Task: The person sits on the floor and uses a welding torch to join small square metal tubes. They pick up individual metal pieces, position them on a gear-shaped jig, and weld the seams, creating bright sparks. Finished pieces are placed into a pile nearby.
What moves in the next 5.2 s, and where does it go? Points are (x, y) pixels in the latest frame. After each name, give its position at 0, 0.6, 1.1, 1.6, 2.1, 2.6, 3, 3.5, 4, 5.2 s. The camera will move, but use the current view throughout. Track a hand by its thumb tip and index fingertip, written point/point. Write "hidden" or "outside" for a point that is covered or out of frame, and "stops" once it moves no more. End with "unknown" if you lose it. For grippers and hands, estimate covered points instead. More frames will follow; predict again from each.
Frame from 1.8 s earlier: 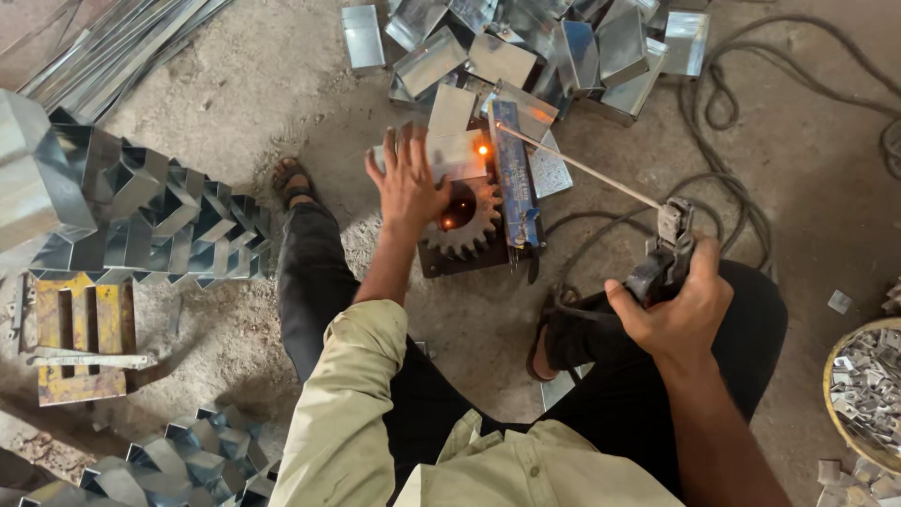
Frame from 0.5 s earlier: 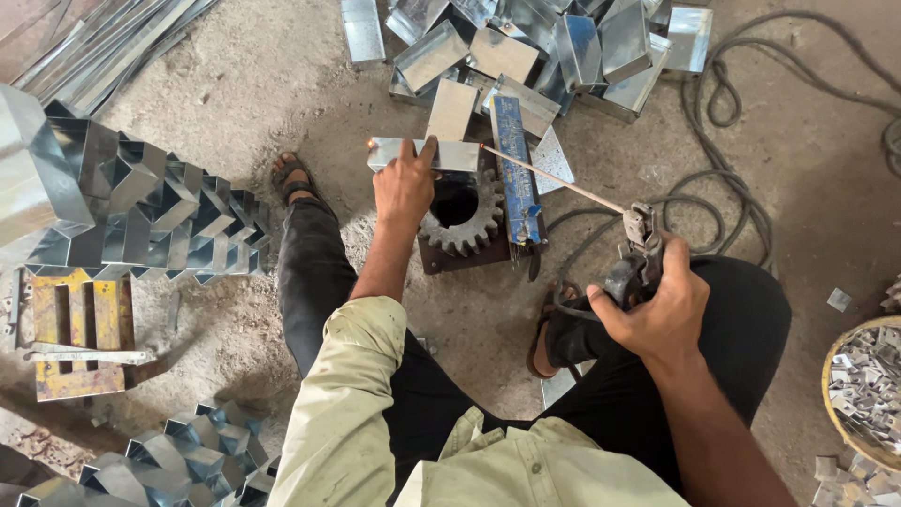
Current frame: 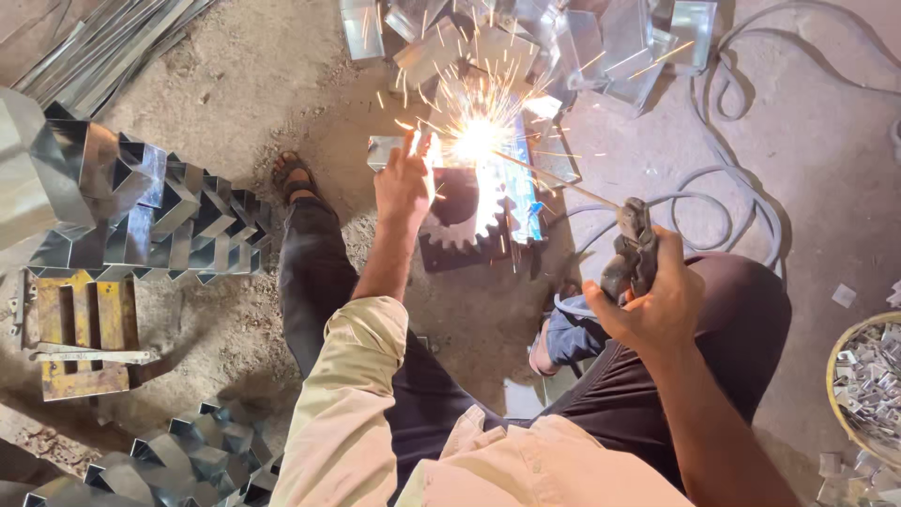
welding electrode holder with rod: (633, 248) (664, 241) (657, 237) (638, 249) (636, 246) (694, 235) (732, 233) (714, 201) (669, 211) (635, 247)
rectangular sheet-metal box: (425, 152) (421, 154) (422, 164) (422, 157) (421, 154) (425, 160) (403, 72) hidden hidden hidden
rectangular sheet-metal box: (34, 197) (34, 197) (34, 197) (34, 197) (34, 197) (34, 197) (34, 197) (34, 197) outside (417, 179)
left hand: (422, 168)/(426, 148) (426, 166)/(426, 131) (423, 175)/(429, 144) (420, 170)/(418, 121) (420, 163)/(417, 117) (423, 165)/(428, 139) (399, 102)/(394, 52) (214, 124)/(175, 48) (16, 283)/(8, 265) (428, 196)/(426, 152)
right hand: (590, 277)/(633, 237) (607, 268)/(667, 236) (606, 263)/(664, 238) (594, 278)/(647, 238) (595, 279)/(637, 236) (633, 261)/(691, 247) (663, 265)/(720, 236) (655, 238)/(701, 210) (618, 239)/(684, 204) (589, 276)/(655, 214)

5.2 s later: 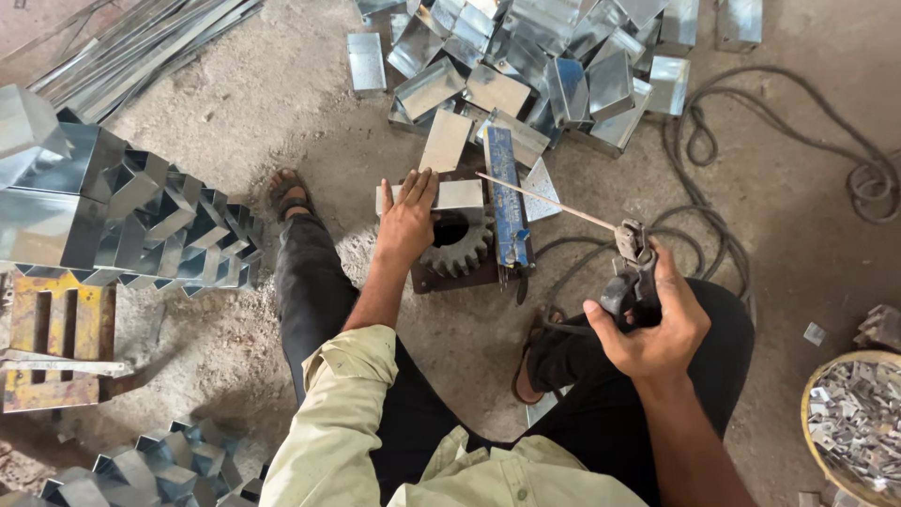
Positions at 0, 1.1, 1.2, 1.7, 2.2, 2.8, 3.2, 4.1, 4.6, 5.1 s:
welding electrode holder with rod: (633, 270) (642, 266) (641, 266) (637, 264) (646, 261) (644, 255) (663, 252) (636, 269) stops
rectangular sheet-metal box: (429, 196) (479, 190) (482, 190) (483, 189) (501, 186) (500, 183) (492, 186) (445, 173) stops
left hand: (432, 216)/(432, 174) (397, 195)/(383, 149) (396, 195)/(383, 149) (392, 195)/(384, 148) (393, 190)/(374, 144) (391, 189)/(376, 140) (415, 190)/(399, 143) (421, 179)/(426, 180) stops
right hand: (589, 297)/(653, 240) (605, 295)/(663, 240) (604, 293)/(664, 239) (600, 293)/(654, 238) (607, 288)/(661, 236) (611, 287)/(657, 236) (621, 282)/(679, 232) (597, 294)/(656, 241) stops

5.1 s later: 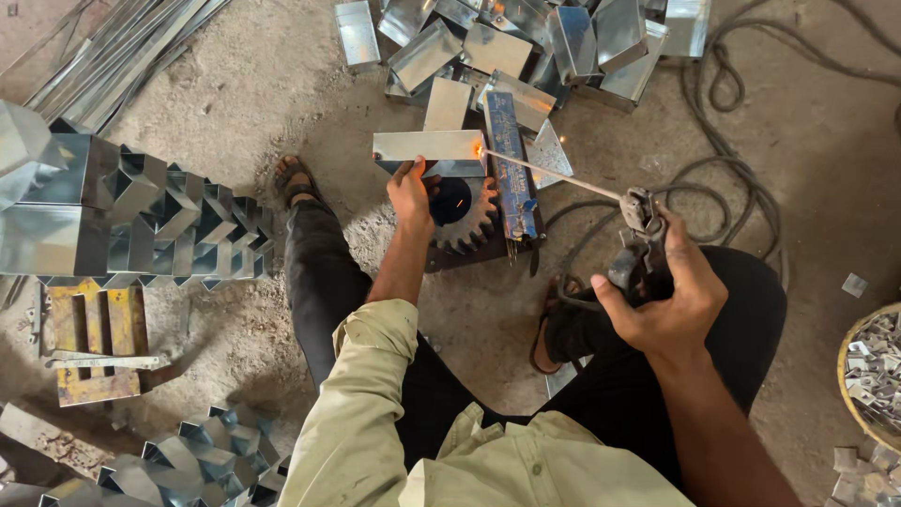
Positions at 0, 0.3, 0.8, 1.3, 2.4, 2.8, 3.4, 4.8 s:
welding electrode holder with rod: (639, 239) (635, 239) (636, 237) (652, 231) (658, 231) (634, 233) (640, 231) (657, 223)
rectangular sheet-metal box: (428, 149) (427, 149) (428, 148) (427, 147) (427, 173) (426, 173) (438, 173) (438, 171)
left hand: (418, 158)/(427, 154) (417, 158)/(426, 156) (419, 158)/(425, 153) (418, 158)/(425, 158) (421, 167)/(431, 154) (421, 170)/(432, 154) (396, 151)/(396, 132) (403, 143)/(397, 119)
right hand: (599, 268)/(662, 207) (595, 268)/(659, 207) (597, 267)/(653, 205) (608, 264)/(667, 208) (613, 262)/(679, 207) (597, 261)/(652, 202) (601, 261)/(660, 201) (613, 255)/(684, 195)

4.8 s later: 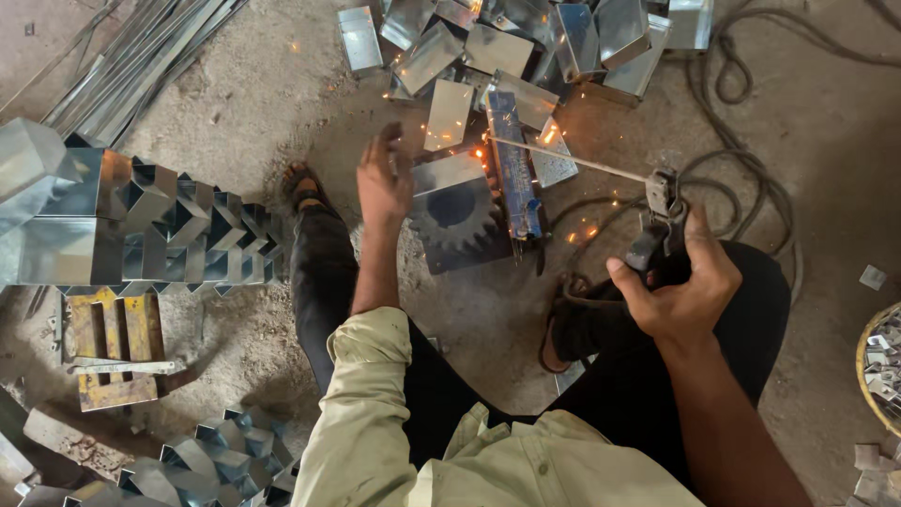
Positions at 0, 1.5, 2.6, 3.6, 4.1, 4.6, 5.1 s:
welding electrode holder with rod: (659, 221) (630, 235) (622, 241) (631, 235) (724, 224) (729, 231) (710, 229)
rectangular sheet-metal box: (439, 175) (419, 157) (427, 149) (424, 148) (395, 177) (429, 17) hidden
rectangular sheet-metal box: (28, 161) (28, 161) (28, 161) (28, 161) (28, 161) (28, 161) outside
left hand: (403, 148)/(397, 125) (417, 164)/(413, 158) (424, 157)/(428, 158) (429, 154)/(429, 153) (387, 153)/(386, 158) (357, 102)/(311, 47) (96, 253)/(72, 225)
right hand: (615, 255)/(686, 193) (593, 265)/(650, 203) (582, 266)/(643, 207) (595, 263)/(652, 203) (653, 254)/(747, 204) (681, 259)/(730, 234) (683, 237)/(702, 229)

